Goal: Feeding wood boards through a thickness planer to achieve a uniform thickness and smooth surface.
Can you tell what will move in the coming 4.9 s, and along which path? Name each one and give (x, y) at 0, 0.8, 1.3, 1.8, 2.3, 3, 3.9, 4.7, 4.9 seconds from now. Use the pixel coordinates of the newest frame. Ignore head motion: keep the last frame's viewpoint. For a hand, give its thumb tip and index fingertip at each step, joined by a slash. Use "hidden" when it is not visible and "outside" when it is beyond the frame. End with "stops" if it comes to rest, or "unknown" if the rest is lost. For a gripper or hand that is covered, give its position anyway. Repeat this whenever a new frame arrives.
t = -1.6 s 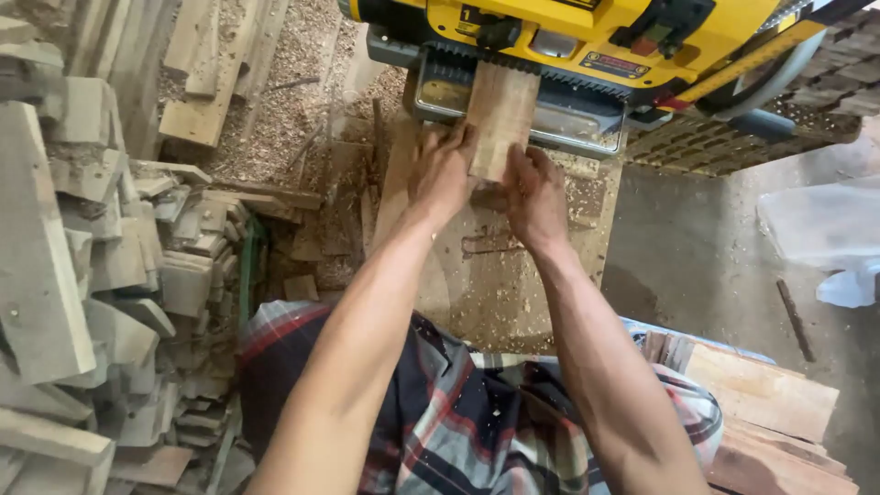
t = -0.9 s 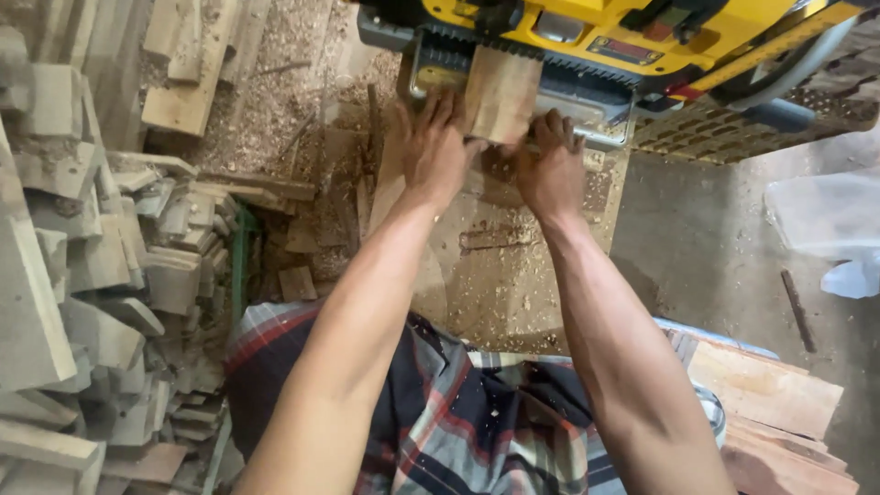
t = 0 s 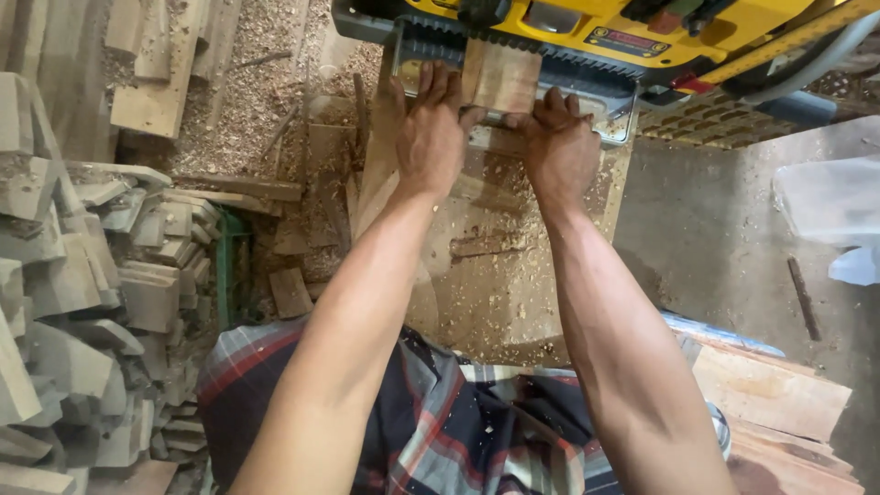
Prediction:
left hand: (485, 109)/(460, 69) (485, 78)/(468, 66) (508, 136)/(488, 87) (504, 118)/(487, 63) (505, 164)/(485, 87) (495, 187)/(476, 104) (487, 187)/(475, 104) (588, 210)/(566, 114) (593, 194)/(594, 116)
right hand: (518, 114)/(530, 123) (518, 78)/(531, 105) (517, 126)/(524, 94) (509, 110)/(527, 70) (520, 141)/(541, 91) (523, 182)/(547, 115) (537, 184)/(549, 116) (783, 141)/(803, 120) (774, 137)/(803, 89)

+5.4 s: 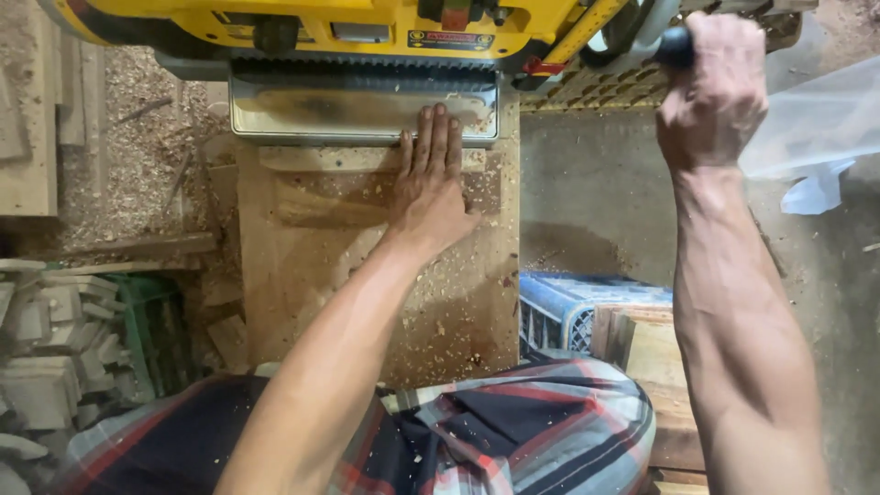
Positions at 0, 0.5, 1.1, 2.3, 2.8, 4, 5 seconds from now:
planer crank wheel with dark handle: (694, 45) (763, 40) hidden hidden outside outside hidden
two-tone tan and brown board: hidden hidden (788, 454) outside (535, 316) (413, 169) (412, 130)
left hand: (481, 206)/(453, 119) (485, 204)/(456, 119) (657, 360)/(650, 329) outside/(804, 483) (489, 321)/(469, 273) (425, 218)/(406, 182) (426, 204)/(390, 135)
right hand: (696, 54)/(703, 14) (743, 28)/(761, 32) (670, 391)/(688, 374) outside (524, 363)/(548, 312) (450, 208)/(460, 172) (449, 189)/(470, 129)

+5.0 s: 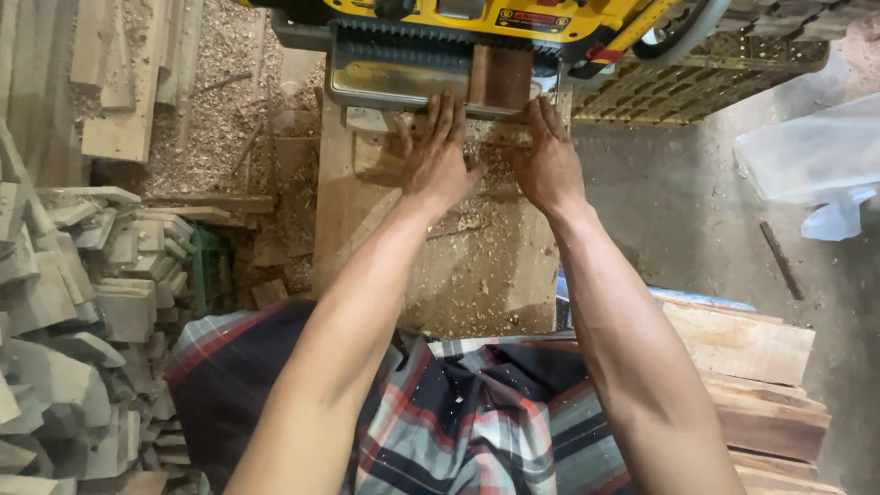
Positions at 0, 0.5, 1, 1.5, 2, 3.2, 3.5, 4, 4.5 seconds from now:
two-tone tan and brown board: (500, 78) (499, 71) (496, 65) (498, 55) (492, 53) hidden hidden hidden hidden
left hand: (484, 166)/(460, 102) (490, 163)/(459, 96) (496, 127)/(459, 72) (485, 143)/(466, 66) (473, 124)/(469, 52) (481, 168)/(465, 102) (557, 211)/(546, 155) (700, 390)/(698, 369) (728, 392)/(717, 381)
right hand: (508, 153)/(530, 102) (505, 138)/(530, 96) (505, 125)/(531, 78) (507, 120)/(525, 69) (494, 106)/(520, 53) (510, 158)/(528, 103) (596, 218)/(613, 188) (729, 405)/(736, 404) (735, 433)/(752, 445)

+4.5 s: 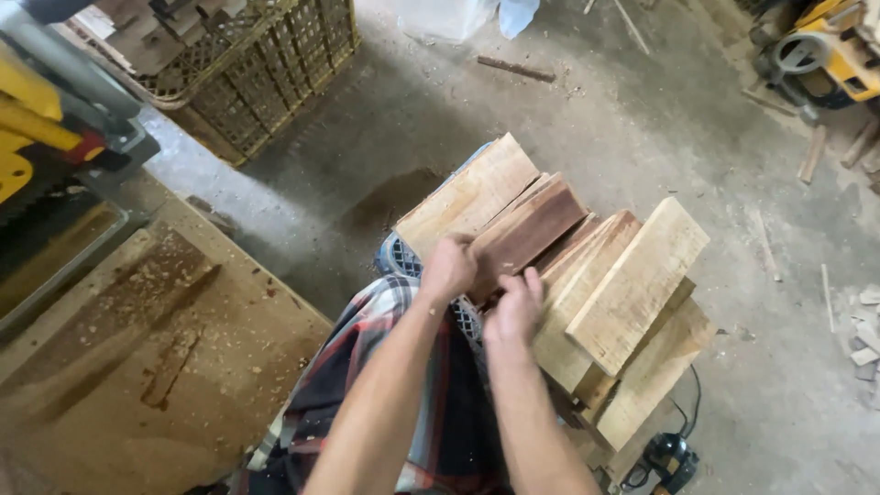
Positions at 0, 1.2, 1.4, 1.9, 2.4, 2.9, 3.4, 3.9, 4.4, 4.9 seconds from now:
dark reddish-brown board: (527, 235) (84, 343) (28, 391) outside outside outside outside hidden hidden hidden
left hand: (479, 251)/(475, 245) (195, 367)/(151, 350) (187, 409)/(112, 387) (135, 357)/(63, 328) (65, 287)/(13, 281) (41, 262)/(27, 269) (36, 274)/outside (99, 301)/(3, 268) (100, 308)/(15, 265) (104, 305)/(12, 266)
right hand: (498, 278)/(528, 265) (199, 341)/(189, 291) (187, 397)/(156, 332) (138, 340)/(103, 299) (85, 264)/(52, 238) (64, 241)/(79, 225) (49, 215)/(88, 204) (89, 261)/(60, 226) (124, 269)/(79, 222) (124, 267)/(78, 222)

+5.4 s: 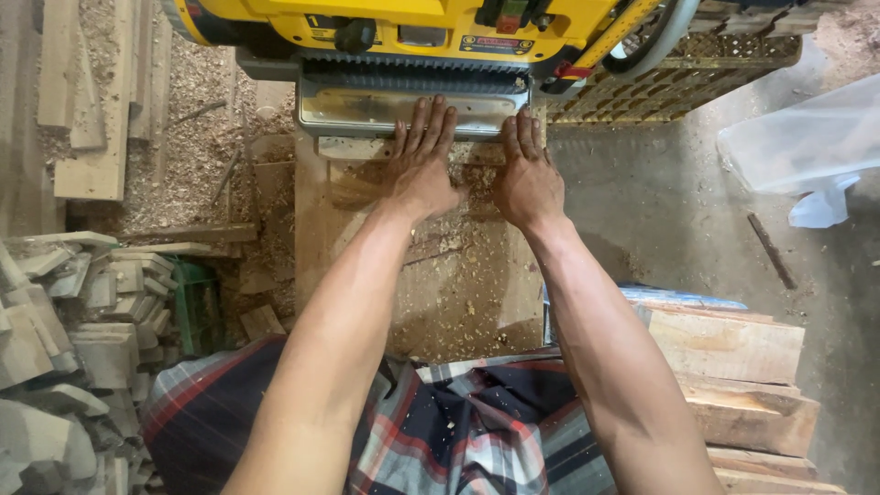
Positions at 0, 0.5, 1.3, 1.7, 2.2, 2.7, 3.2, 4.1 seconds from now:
wide pale wood board: outside outside outside outside outside (614, 219) (468, 154) (449, 174)
left hand: (467, 188)/(453, 111) (465, 193)/(454, 112) (733, 454)/(755, 431) outside outside (576, 351)/(568, 304) (447, 265)/(430, 231) (524, 186)/(526, 123)
right hand: (502, 174)/(511, 119) (499, 187)/(510, 126) outside outside outside (643, 366)/(663, 321) (493, 253)/(506, 231) (651, 61)/(646, 74)

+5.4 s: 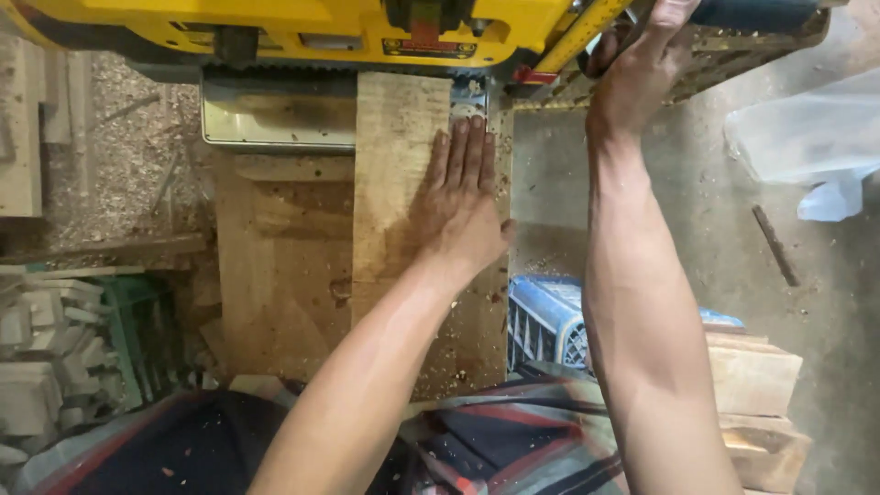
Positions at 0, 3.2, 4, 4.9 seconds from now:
wide pale wood board: (400, 193) (400, 196) (392, 214) (399, 149)
left hand: (524, 216)/(489, 133) (507, 225)/(495, 141) (373, 328)/(375, 253) (401, 231)/(352, 138)
right hand: (680, 10)/(637, 7) (627, 90)/(625, 63) (394, 341)/(401, 270) (433, 226)/(433, 187)

